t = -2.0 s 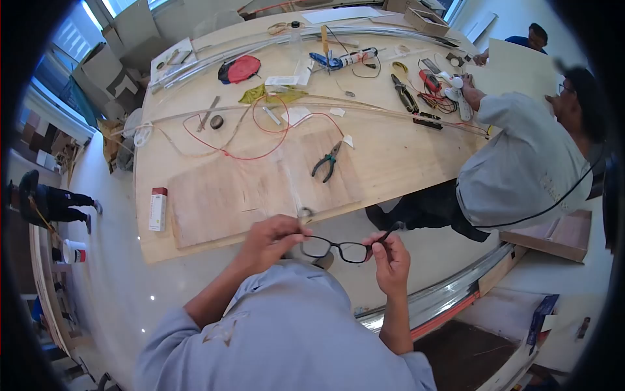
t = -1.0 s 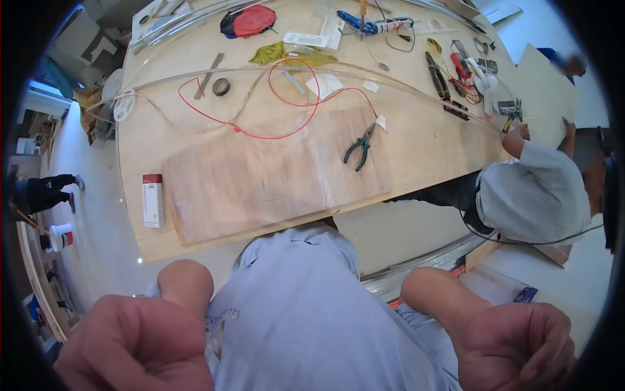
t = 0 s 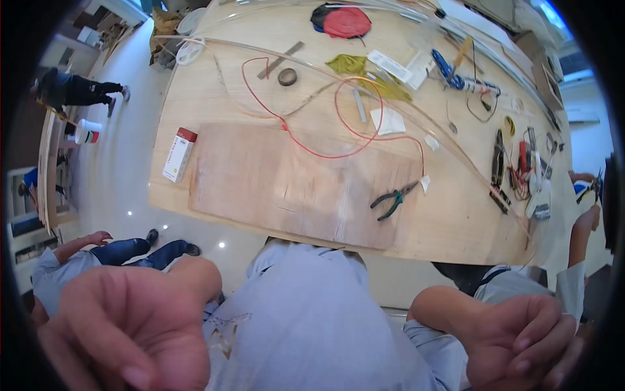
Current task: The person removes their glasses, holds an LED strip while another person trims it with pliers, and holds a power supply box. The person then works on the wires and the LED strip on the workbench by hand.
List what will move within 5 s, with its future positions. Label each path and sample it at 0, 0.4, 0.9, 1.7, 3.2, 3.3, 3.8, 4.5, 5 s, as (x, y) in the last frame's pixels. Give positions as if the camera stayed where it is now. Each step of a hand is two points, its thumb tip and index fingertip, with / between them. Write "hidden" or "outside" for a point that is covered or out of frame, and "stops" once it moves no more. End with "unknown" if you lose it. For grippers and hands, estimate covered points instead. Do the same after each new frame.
long yellow LED strip in aluminium channel: (376, 89) (376, 89) (376, 89) (352, 83) (362, 154) (362, 153) (322, 149) (293, 148) (285, 153)

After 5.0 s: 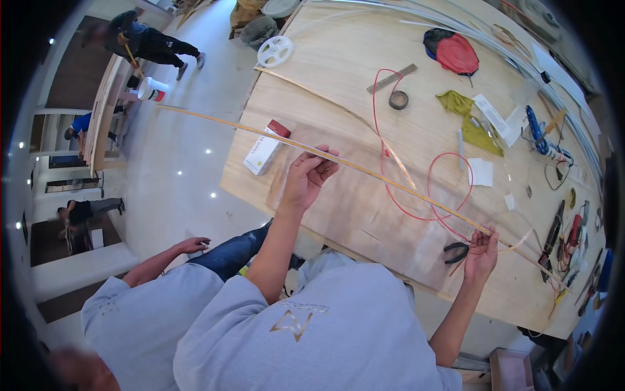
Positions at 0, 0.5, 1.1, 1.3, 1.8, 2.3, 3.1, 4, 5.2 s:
long yellow LED strip in aluminium channel: (383, 179) (390, 184) (392, 184) (393, 184) (400, 189) (422, 200) (440, 204) (401, 190) (375, 193)
green-handled needle-nose pliers: (459, 251) (459, 251) (459, 251) (459, 251) (459, 251) (459, 251) (455, 243) (415, 277) (422, 225)
left hand: (315, 157)/(325, 146) (325, 163)/(335, 153) (329, 163)/(338, 155) (329, 163)/(338, 155) (331, 165)/(339, 157) (335, 166)/(343, 159) (346, 165)/(355, 157) (356, 176)/(365, 168) (357, 190)/(366, 182)
right hand: (498, 236)/(490, 227) (504, 243)/(499, 230) (507, 241)/(502, 229) (508, 241)/(502, 229) (503, 240)/(498, 231) (452, 266)/(456, 268) (453, 257)/(468, 256) (415, 284)/(416, 287) (405, 235)/(416, 232)

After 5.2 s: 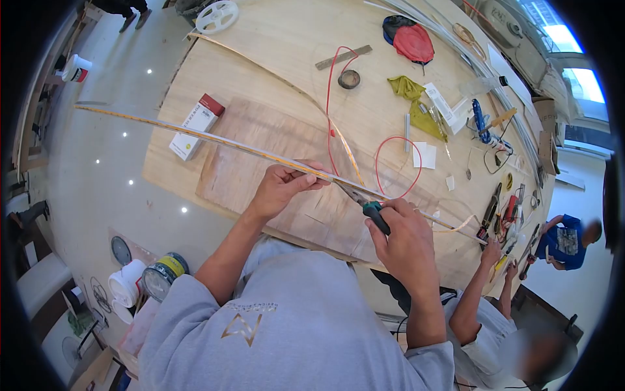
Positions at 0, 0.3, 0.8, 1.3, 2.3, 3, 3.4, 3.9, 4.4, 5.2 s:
long yellow LED strip in aluminium channel: (332, 179) (330, 178) (328, 178) (329, 179) (330, 178) (334, 176) (333, 177) (349, 184) (377, 188) (376, 188)
green-handled needle-nose pliers: (369, 207) (368, 207) (370, 206) (372, 204) (378, 204) (375, 200) (378, 204) (392, 209) (416, 202) (418, 190)
left hand: (311, 176)/(321, 167) (311, 176)/(321, 168) (311, 177)/(321, 167) (313, 179)/(323, 169) (314, 178)/(323, 169) (319, 178)/(329, 168) (319, 177)/(328, 167) (341, 185)/(348, 175) (357, 181)/(365, 173) (361, 183)/(368, 175)
right hand: (372, 225)/(382, 221) (371, 223)/(382, 218) (366, 218)/(379, 214) (370, 217)/(383, 215) (377, 217)/(390, 218) (377, 211)/(391, 215) (379, 215)/(390, 215) (395, 221)/(405, 227) (437, 213)/(425, 223) (443, 198)/(430, 209)

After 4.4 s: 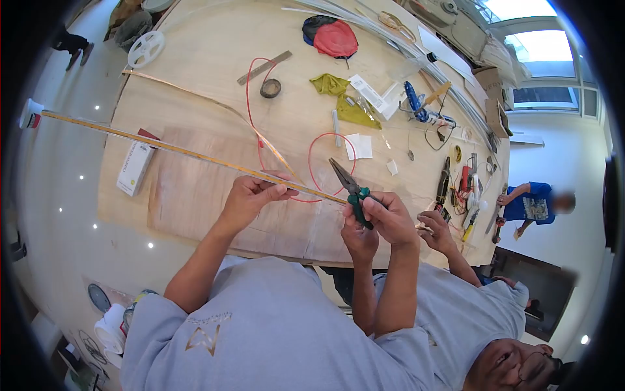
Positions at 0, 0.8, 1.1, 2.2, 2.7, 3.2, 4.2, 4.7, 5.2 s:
long yellow LED strip in aluminium channel: (303, 189) (302, 189) (305, 189) (322, 194) (337, 200) (336, 199) (372, 220) stops
green-handled needle-nose pliers: (355, 194) (355, 181) (358, 182) (363, 215) (435, 185) (404, 224) stops
left hand: (281, 186)/(289, 177) (285, 187)/(292, 178) (292, 190)/(298, 180) (316, 198)/(319, 186) (331, 204)/(335, 193) (331, 205)/(334, 191) (328, 214)/(337, 197) (325, 207)/(333, 194) (326, 207)/(334, 195)
right hand: (367, 200)/(358, 213) (372, 185)/(361, 198) (376, 185)/(370, 203) (394, 230)/(391, 220) (459, 202)/(461, 204) (286, 288)/(288, 280) (290, 294)/(293, 287) (285, 291)/(288, 284) (286, 288)/(289, 280)

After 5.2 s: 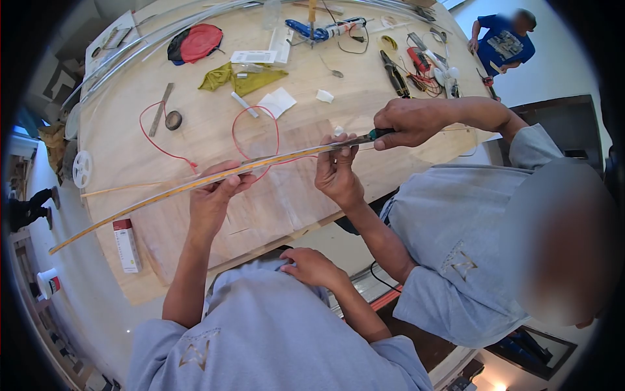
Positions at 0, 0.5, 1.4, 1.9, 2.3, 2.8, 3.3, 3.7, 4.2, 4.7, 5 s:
long yellow LED strip in aluminium channel: (285, 157) (284, 156) (285, 154) (285, 153) (284, 156) (282, 156) (248, 174) (253, 175) (280, 164) stops
left hand: (234, 177)/(236, 162) (234, 177)/(236, 162) (236, 174)/(240, 159) (237, 174)/(241, 159) (237, 174)/(240, 160) (238, 173)/(241, 160) (239, 182)/(241, 170) stops

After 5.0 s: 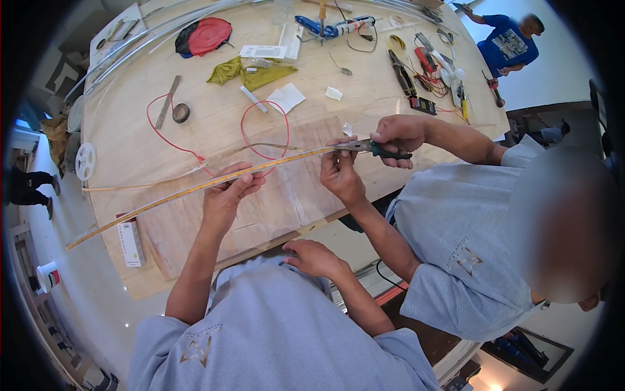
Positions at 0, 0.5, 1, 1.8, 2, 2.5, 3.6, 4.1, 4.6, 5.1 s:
long yellow LED strip in aluminium channel: (291, 158) (289, 167) (287, 168) (280, 166) (280, 165) (274, 165) (306, 160) stops
left hand: (247, 175)/(250, 164) (246, 182)/(249, 171) (244, 182)/(247, 172) (243, 181)/(247, 170) (243, 181)/(246, 169) (231, 180)/(235, 170) (208, 215)/(215, 215) (178, 262)/(178, 262) (229, 248)/(225, 236) (292, 280)/(286, 265)
right hand: (286, 262)/(288, 249) (286, 261)/(288, 249) (286, 261)/(288, 248) (286, 262)/(287, 249) (286, 262)/(287, 250) (285, 261)/(286, 248) (272, 269)/(270, 258) (305, 237)/(307, 226) (315, 239)/(312, 223) (323, 244)/(319, 227)

